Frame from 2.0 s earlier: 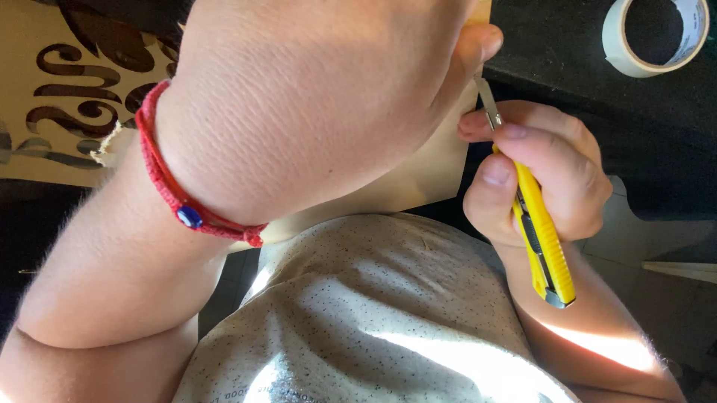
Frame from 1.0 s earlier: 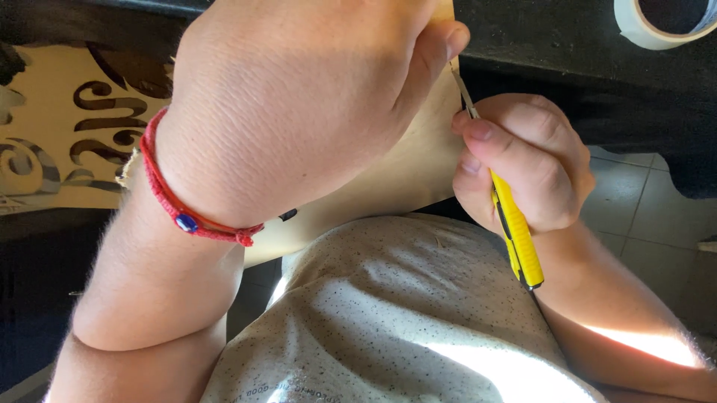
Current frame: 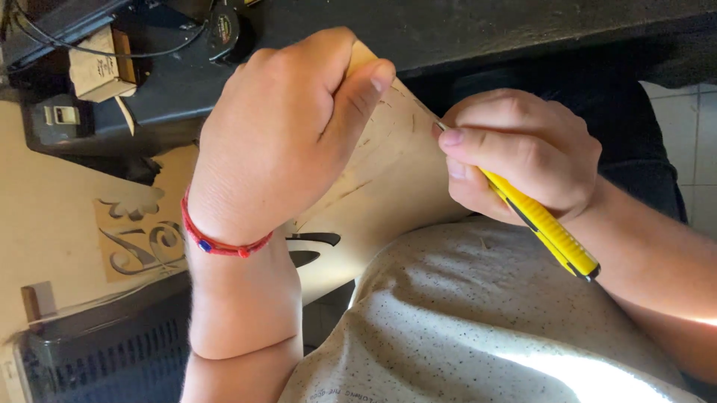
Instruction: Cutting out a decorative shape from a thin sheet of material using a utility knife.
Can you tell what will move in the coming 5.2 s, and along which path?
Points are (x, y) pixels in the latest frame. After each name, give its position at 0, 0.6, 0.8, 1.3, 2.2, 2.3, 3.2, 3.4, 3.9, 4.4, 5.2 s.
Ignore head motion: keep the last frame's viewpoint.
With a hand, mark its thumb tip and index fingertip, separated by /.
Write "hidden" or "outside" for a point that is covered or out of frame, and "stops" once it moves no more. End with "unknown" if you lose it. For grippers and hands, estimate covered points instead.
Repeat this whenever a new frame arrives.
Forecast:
yellow utility knife: (515, 199) (502, 203) (501, 206) (508, 205) (485, 109) (483, 97) (459, 110) (453, 111) (443, 102) (419, 95) (499, 87)
thin tan board with scored swirl: (353, 213) (353, 212) (357, 213) (357, 216) (335, 211) (324, 212) (329, 228) (329, 230) (311, 228) (298, 218) (269, 205)
left hand: (384, 65)/(344, 104) (385, 67)/(339, 103) (389, 66)/(341, 103) (395, 64)/(348, 96) (318, 62)/(323, 113) (282, 95)/(225, 133) (306, 163)/(241, 176) (302, 157)/(240, 170) (329, 134)/(265, 142) unknown
right hand: (449, 126)/(446, 138) (438, 127)/(439, 132) (441, 128)/(442, 137) (452, 130)/(459, 139) (390, 108)/(395, 68) (393, 93)/(395, 71) (358, 143)/(356, 94) (361, 155)/(350, 81) (349, 146)/(359, 73) (349, 98)/(364, 43) (418, 81)/(450, 16)

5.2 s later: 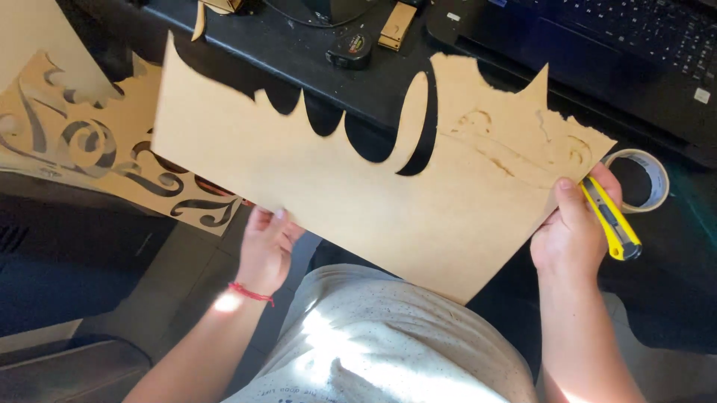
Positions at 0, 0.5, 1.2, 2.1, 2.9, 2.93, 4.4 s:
yellow utility knife: (605, 213) (574, 260) (607, 253) (651, 213) (646, 202) (645, 202) (617, 205)
thin tan board with scored swirl: (370, 190) (370, 128) (398, 129) (451, 135) (443, 147) stops
left hand: (281, 207)/(282, 203) (244, 23)/(261, 2) (332, 71)/(337, 58) (530, 247)/(562, 190) (532, 209)/(552, 187) (532, 209)/(551, 187) (531, 204)/(545, 184)
right hand: (560, 184)/(594, 166) (531, 227)/(523, 233) (589, 231)/(570, 211) (609, 182)/(605, 180) (601, 194)/(597, 188) (599, 191)/(593, 186) (574, 189)/(573, 187)

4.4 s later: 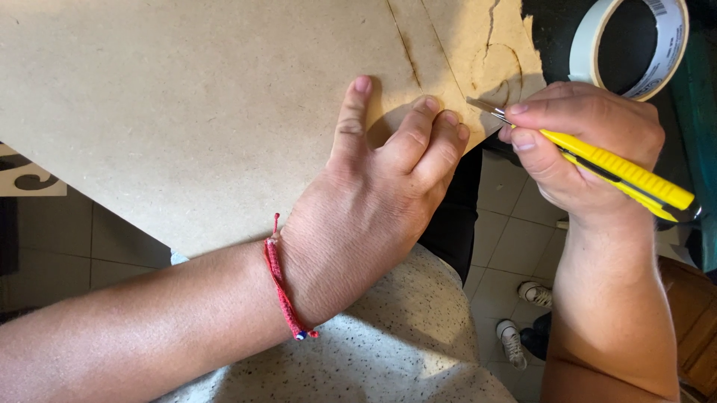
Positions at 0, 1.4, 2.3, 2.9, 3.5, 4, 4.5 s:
yellow utility knife: (592, 159) (597, 159) (651, 125) (639, 159) (632, 135) (619, 146) (623, 143)
right hand: (514, 124)/(513, 113) (513, 131)/(514, 123) (596, 132)/(593, 101) (577, 137)/(576, 110) (577, 98)/(550, 116) (566, 109)/(551, 125) (562, 102)/(544, 123)

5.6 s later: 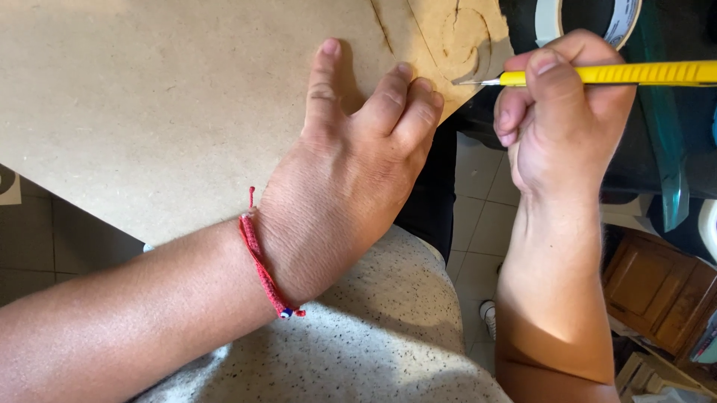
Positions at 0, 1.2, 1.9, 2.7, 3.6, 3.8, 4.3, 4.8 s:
yellow utility knife: (599, 75) (606, 76) (605, 57) (607, 57) (617, 59) (607, 64) (602, 67) (609, 66)
left hand: (408, 147)/(430, 87) (408, 145)/(433, 89) (405, 146)/(432, 93) (404, 145)/(429, 94) (404, 149)/(426, 97) stops
right hand: (540, 53)/(521, 77) (545, 60)/(530, 77) (541, 52)/(527, 65) (538, 49)/(533, 57) (551, 50)/(552, 65) (543, 52)/(542, 66) stops

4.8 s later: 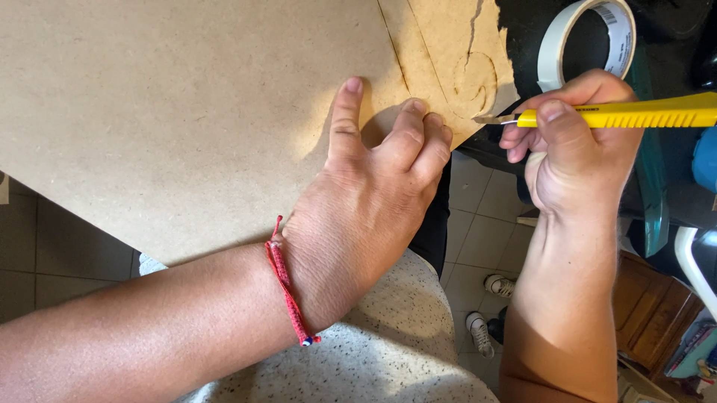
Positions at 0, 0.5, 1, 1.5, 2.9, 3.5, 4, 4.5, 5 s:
yellow utility knife: (605, 115) (605, 114) (605, 111) (620, 110) (526, 209) stops
left hand: (417, 182)/(437, 133) (416, 181)/(432, 135) (414, 180)/(432, 136) (411, 182)/(431, 139) (421, 181)/(437, 128) (422, 181)/(438, 126) (424, 184)/(447, 136) (422, 194)/(440, 158) (420, 192)/(436, 158)
right hand: (544, 100)/(546, 111) (546, 97)/(550, 109) (547, 96)/(552, 104) (566, 95)/(568, 107) (490, 155)/(513, 147) (491, 152)/(511, 147) (494, 141)/(509, 144) stops

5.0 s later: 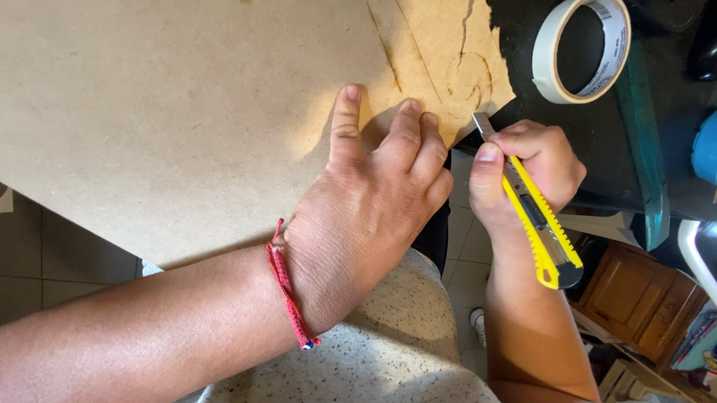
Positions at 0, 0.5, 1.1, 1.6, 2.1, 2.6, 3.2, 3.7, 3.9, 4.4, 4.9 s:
yellow utility knife: (527, 204) (547, 198) (539, 199) (571, 190) (573, 161) (659, 146) (638, 154) (650, 184) (635, 206) (462, 223) (473, 266)
thin tan board with scored swirl: (199, 65) (199, 65) (199, 65) (199, 65) (199, 65) (181, 27) (182, 25) (183, 31) (143, 41) (90, 97) (99, 57)
left hand: (417, 191)/(433, 157) (416, 191)/(434, 158) (416, 194)/(436, 160) (415, 195)/(436, 160) (411, 193)/(421, 187) (441, 211)/(440, 226) (443, 218)/(443, 227) (173, 286)/(70, 221) (115, 288)/(126, 203) (14, 271)/(25, 205) (125, 315)/(192, 195)
right hand: (488, 144)/(501, 142) (500, 140)/(515, 139) (497, 140)/(512, 138) (523, 140)/(534, 137) (569, 95)/(562, 83) (569, 109)/(598, 95) (538, 136)/(607, 96) (545, 146)/(606, 117) (532, 164)/(594, 142) (397, 187)/(437, 175) (406, 217)/(440, 214)

